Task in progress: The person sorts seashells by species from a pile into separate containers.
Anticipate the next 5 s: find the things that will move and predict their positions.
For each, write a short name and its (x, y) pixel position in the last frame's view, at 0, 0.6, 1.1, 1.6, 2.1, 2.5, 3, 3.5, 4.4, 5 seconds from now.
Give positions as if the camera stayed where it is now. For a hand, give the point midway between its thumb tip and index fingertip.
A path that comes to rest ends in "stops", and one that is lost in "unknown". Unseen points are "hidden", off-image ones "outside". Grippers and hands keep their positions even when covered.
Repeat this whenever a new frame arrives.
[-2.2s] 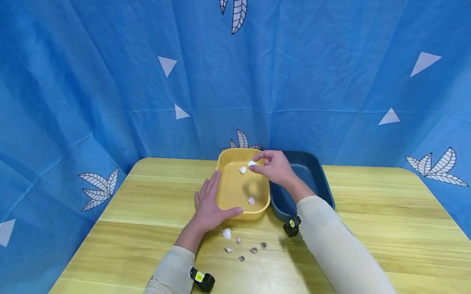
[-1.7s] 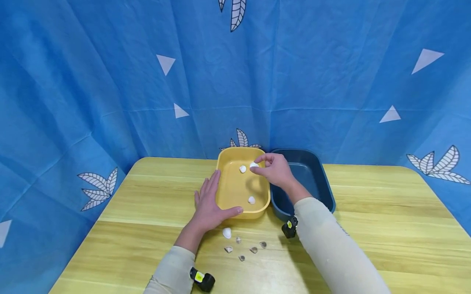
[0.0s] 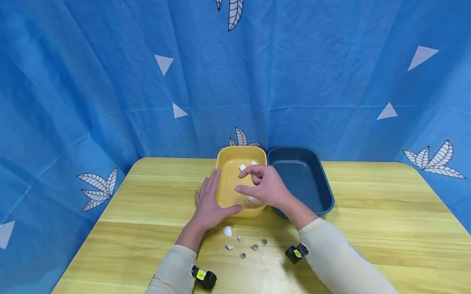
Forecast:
white round clam shell: (227, 231) (227, 231) (227, 231) (227, 231) (227, 231) (231, 235) (230, 235) (230, 237) (234, 239) (241, 214)
right hand: (239, 183) (232, 217) (232, 236) (231, 240) (229, 240) (230, 237) (233, 234) (230, 236) (235, 239) (242, 214)

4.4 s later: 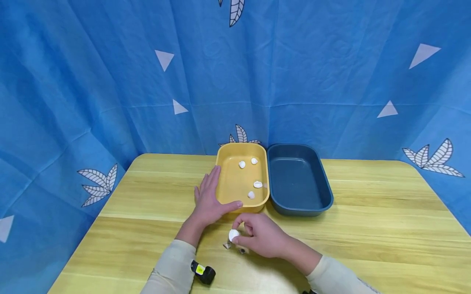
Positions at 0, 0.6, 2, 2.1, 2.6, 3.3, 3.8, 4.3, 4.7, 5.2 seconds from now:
white round clam shell: (234, 235) (241, 210) (247, 151) (247, 151) (250, 153) (252, 167) stops
right hand: (234, 235) (242, 210) (248, 151) (249, 151) (253, 153) (252, 154) (255, 152) (257, 162) (258, 182) (263, 215)

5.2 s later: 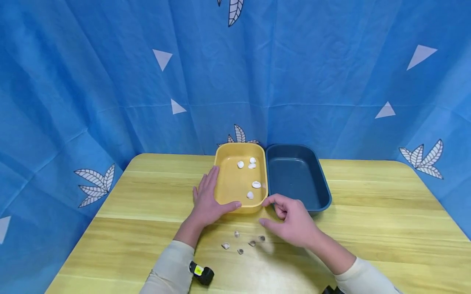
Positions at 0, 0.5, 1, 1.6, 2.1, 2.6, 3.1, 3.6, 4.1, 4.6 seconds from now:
small gray spiral shell: (262, 238) (262, 238) (262, 238) (261, 243) (261, 244) (261, 244) (264, 240) (272, 209) (280, 170) (277, 168)
right hand: (262, 214) (265, 234) (264, 243) (265, 249) (262, 244) (262, 244) (265, 240) (274, 210) (281, 172) (278, 167)

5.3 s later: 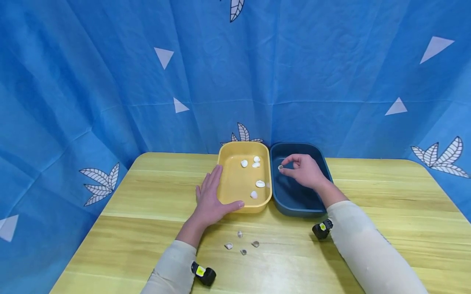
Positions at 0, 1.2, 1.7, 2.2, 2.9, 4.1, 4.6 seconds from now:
small gray spiral shell: (280, 167) hidden (287, 181) stops
small brown spiral shell: (255, 243) (255, 243) (255, 243) (255, 243) (255, 243) (257, 243) (270, 209)
right hand: (282, 167) (272, 194) (264, 228) (257, 242) (257, 243) (259, 243) (272, 211)

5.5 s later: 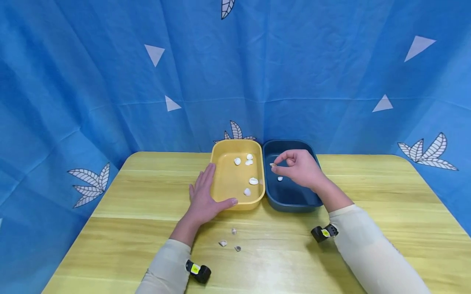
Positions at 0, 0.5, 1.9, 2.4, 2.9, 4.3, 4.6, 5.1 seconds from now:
right hand: (274, 166) (276, 161) (275, 165) (270, 168) (261, 189) (238, 229) stops

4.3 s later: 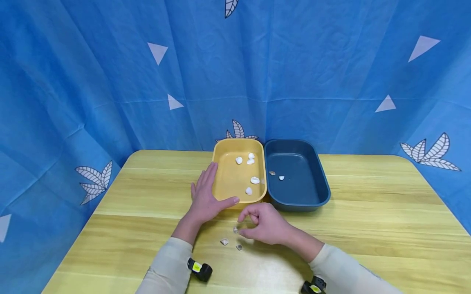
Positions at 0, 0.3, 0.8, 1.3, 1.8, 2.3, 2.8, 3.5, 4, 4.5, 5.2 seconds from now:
small pale spiral shell: (235, 229) (235, 229) (235, 229) (235, 230) (237, 235) (245, 228) (264, 186) (277, 158) (280, 158) (280, 159) (284, 174)
right hand: (240, 228) (238, 229) (237, 229) (237, 231) (238, 236) (246, 228) (264, 187) (277, 158) (280, 157) stops

